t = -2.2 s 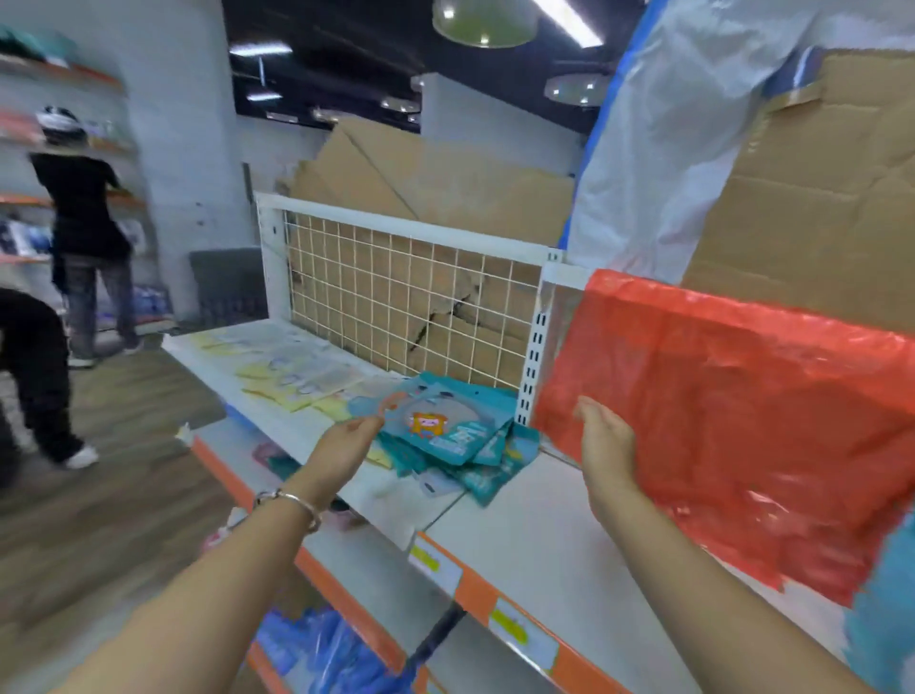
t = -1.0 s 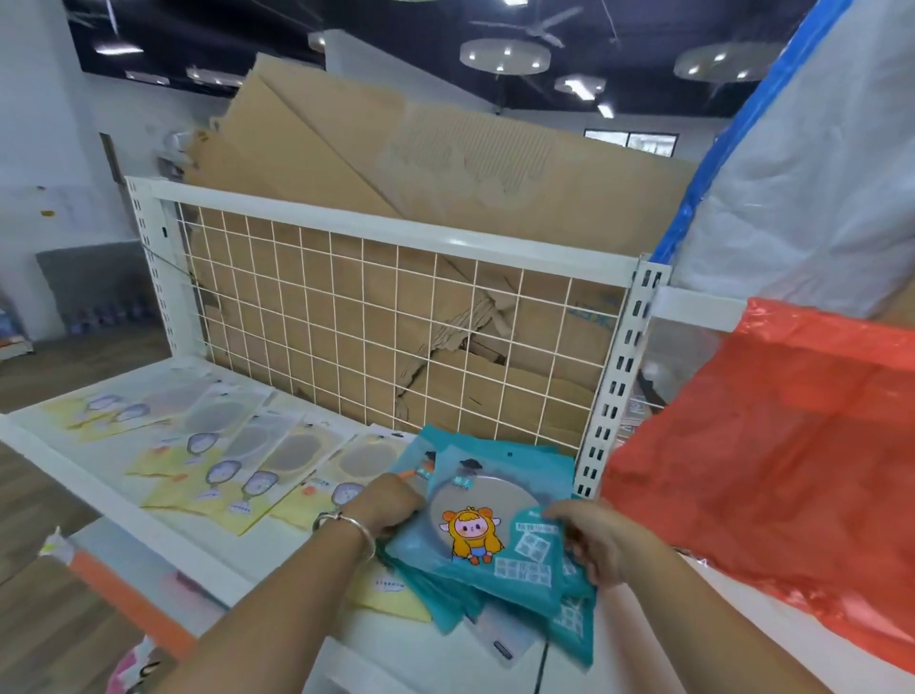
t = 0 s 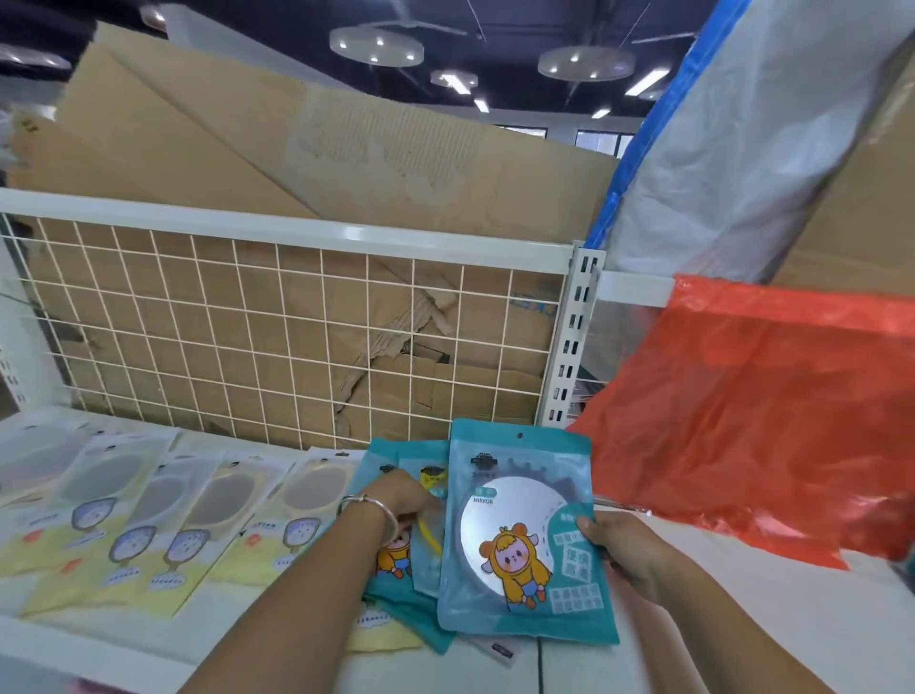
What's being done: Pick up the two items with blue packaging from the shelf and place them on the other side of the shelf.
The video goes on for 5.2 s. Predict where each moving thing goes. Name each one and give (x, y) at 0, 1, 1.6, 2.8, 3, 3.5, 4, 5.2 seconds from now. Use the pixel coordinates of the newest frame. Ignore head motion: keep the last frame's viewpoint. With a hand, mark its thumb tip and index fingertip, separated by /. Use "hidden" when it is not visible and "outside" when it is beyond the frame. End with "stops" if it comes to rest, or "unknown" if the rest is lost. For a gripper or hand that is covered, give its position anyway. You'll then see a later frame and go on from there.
teal packet with gray mirror: (523, 532) outside outside outside outside outside outside outside
teal packet with yellow mirror: (430, 532) (732, 487) outside outside outside outside outside outside
left hand: (442, 507)/(424, 507) (675, 485)/(679, 495) outside outside outside outside outside outside
right hand: (576, 520)/(562, 536) outside unknown

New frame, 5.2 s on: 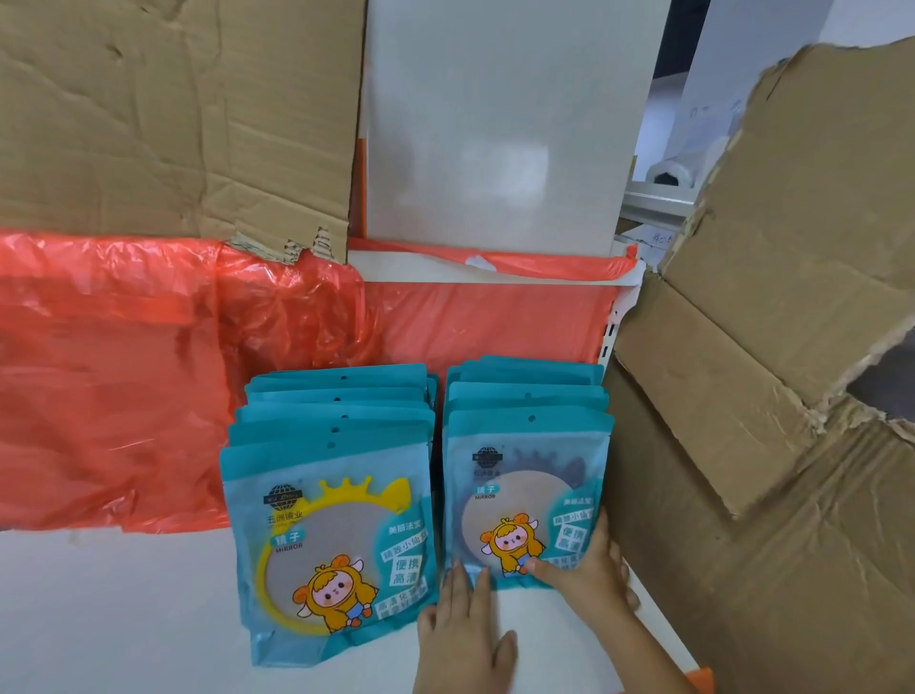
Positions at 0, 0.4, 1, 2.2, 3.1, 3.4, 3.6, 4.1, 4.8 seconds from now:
teal packet with gray mirror: (525, 498) (510, 513) stops
teal packet with yellow mirror: (332, 545) (332, 545) (334, 529) (322, 521) (296, 535) stops
left hand: (527, 659)/(489, 600) (461, 669)/(453, 615) (321, 564)/(260, 503) (273, 529)/(210, 481) outside unknown
right hand: (525, 557)/(604, 508) (557, 575)/(604, 543) (365, 583)/(417, 531) (377, 573)/(427, 533) outside outside outside outside outside

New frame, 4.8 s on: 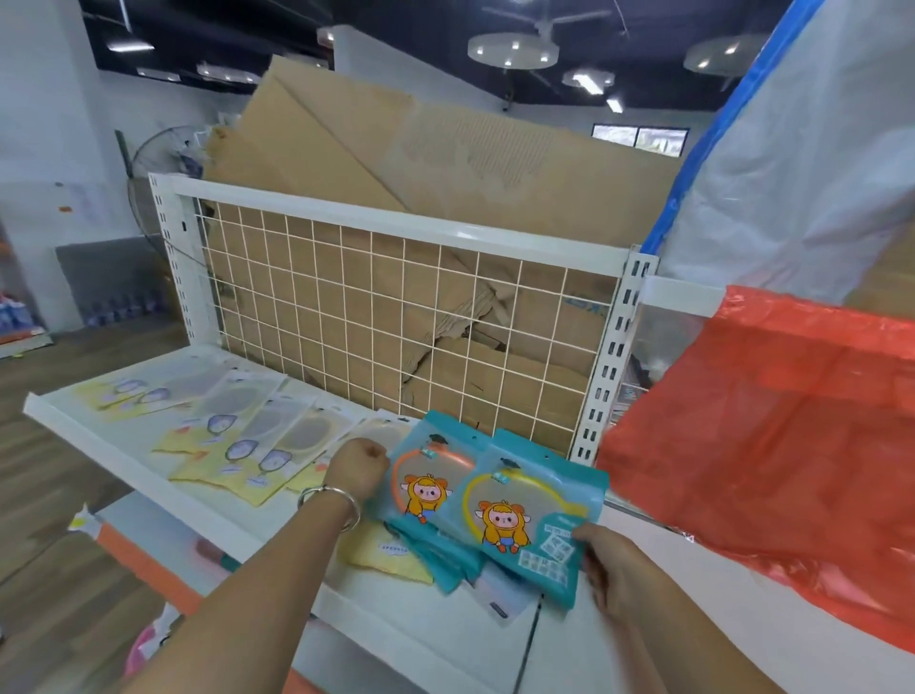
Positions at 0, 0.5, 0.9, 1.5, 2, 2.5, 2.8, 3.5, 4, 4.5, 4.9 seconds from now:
teal packet with orange mirror: (426, 481) (429, 491) (431, 493) (489, 528) (883, 630) outside outside outside outside outside outside
teal packet with yellow mirror: (526, 515) (521, 525) (515, 525) (574, 559) outside hidden hidden outside outside outside outside
left hand: (380, 459)/(389, 465) (419, 455)/(406, 466) (426, 474)/(411, 465) (488, 519)/(477, 515) (828, 632)/(839, 642) outside outside outside outside outside outside
right hand: (576, 541)/(579, 549) (569, 555)/(571, 571) (566, 554)/(566, 567) (641, 609)/(625, 614) outside unknown

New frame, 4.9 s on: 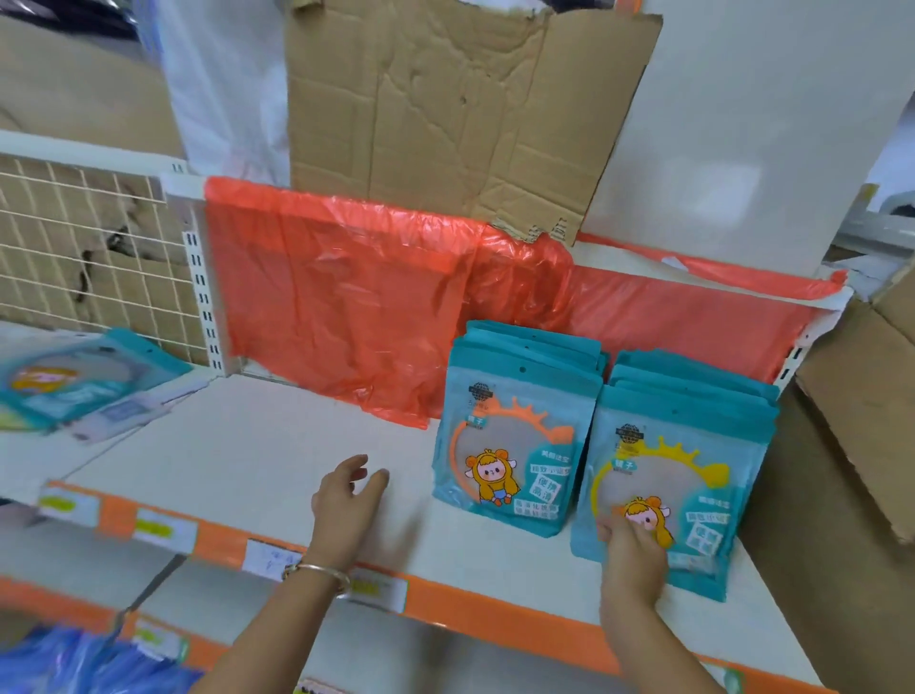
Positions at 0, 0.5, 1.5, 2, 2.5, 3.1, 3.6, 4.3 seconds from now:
teal packet with gray mirror: (74, 379) (74, 379) (83, 378) (71, 371) (83, 355) (243, 374) (446, 487) (668, 510)
left hand: (388, 468)/(375, 456) outside outside outside outside (172, 327)/(188, 343) (347, 410)/(375, 431) (458, 422)/(467, 431)
right hand: (603, 520)/(594, 526) (187, 443)/(164, 456) (101, 389)/(102, 397) (90, 364)/(85, 370) (107, 346)/(107, 348) (266, 398)/(276, 396) (507, 553)/(497, 536) (749, 554)/(738, 543)

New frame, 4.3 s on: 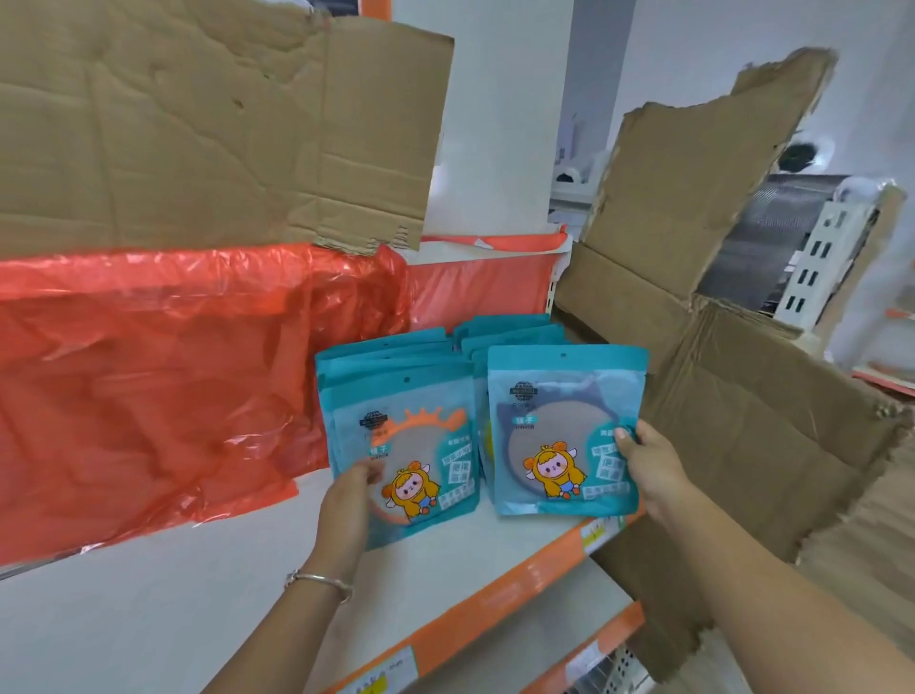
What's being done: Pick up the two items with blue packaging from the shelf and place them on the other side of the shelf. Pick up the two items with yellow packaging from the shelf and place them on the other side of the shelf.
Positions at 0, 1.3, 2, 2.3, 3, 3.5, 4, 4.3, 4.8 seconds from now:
teal packet with gray mirror: (565, 431) (531, 425) stops
left hand: (377, 462)/(389, 465) (369, 540)/(383, 529) unknown
right hand: (615, 429)/(605, 427) (539, 457)/(540, 454) outside outside unknown

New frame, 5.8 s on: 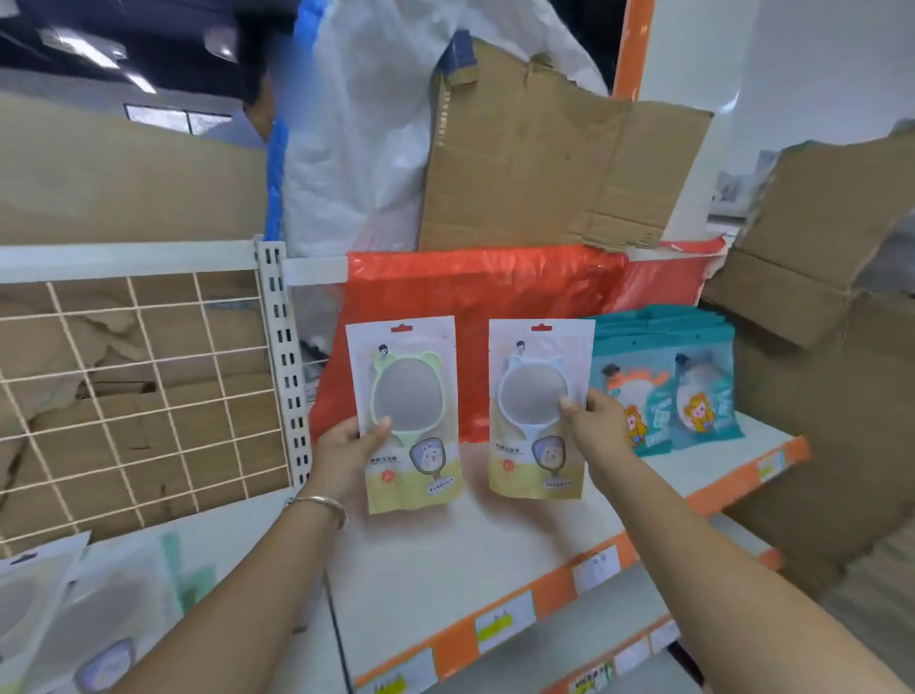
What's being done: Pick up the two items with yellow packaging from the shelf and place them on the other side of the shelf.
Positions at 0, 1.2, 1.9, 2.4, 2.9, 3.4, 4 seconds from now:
yellow-white packet with green mirror: (407, 414) (471, 391) (523, 388) (520, 375) (514, 381) (519, 377) (514, 386)
yellow-white packet with blue mirror: (538, 408) (502, 382) (503, 386) (506, 379) (498, 386) hidden hidden
left hand: (391, 421)/(395, 421) (454, 411)/(454, 411) (500, 396)/(501, 406) (494, 390)/(486, 414) (479, 413)/(486, 422) (484, 407)/(464, 416) (302, 513)/(283, 551)
right hand: (564, 399)/(559, 407) (513, 374)/(513, 373) (539, 388)/(535, 393) (533, 381)/(528, 381) (527, 393)/(522, 394) (535, 409)/(532, 398) (347, 475)/(347, 496)

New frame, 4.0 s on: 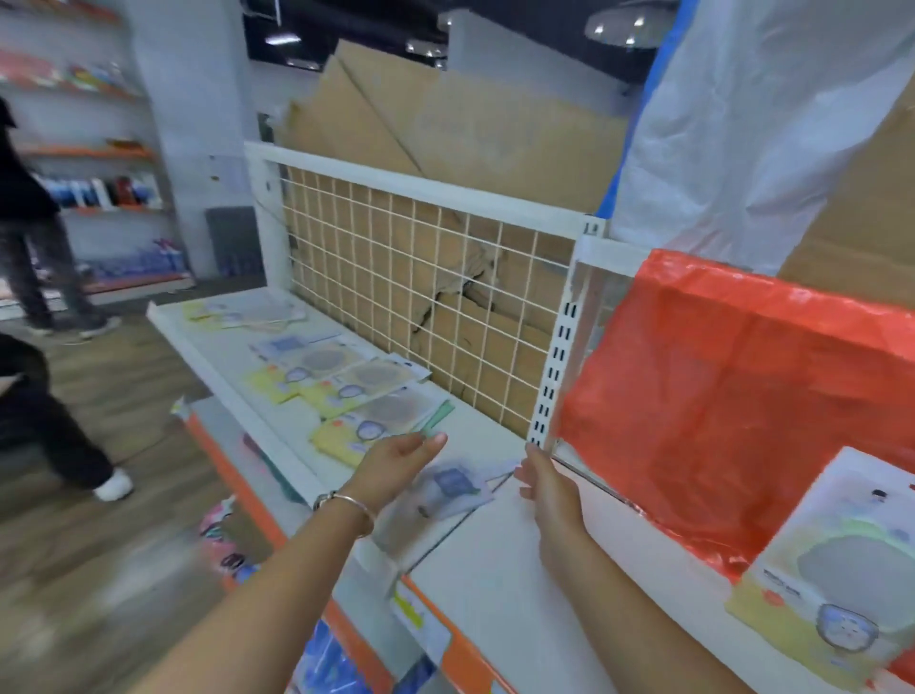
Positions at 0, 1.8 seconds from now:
left hand: (452, 431)/(440, 449) (197, 280)/(197, 284)
right hand: (526, 451)/(514, 466) (260, 321)/(258, 320)

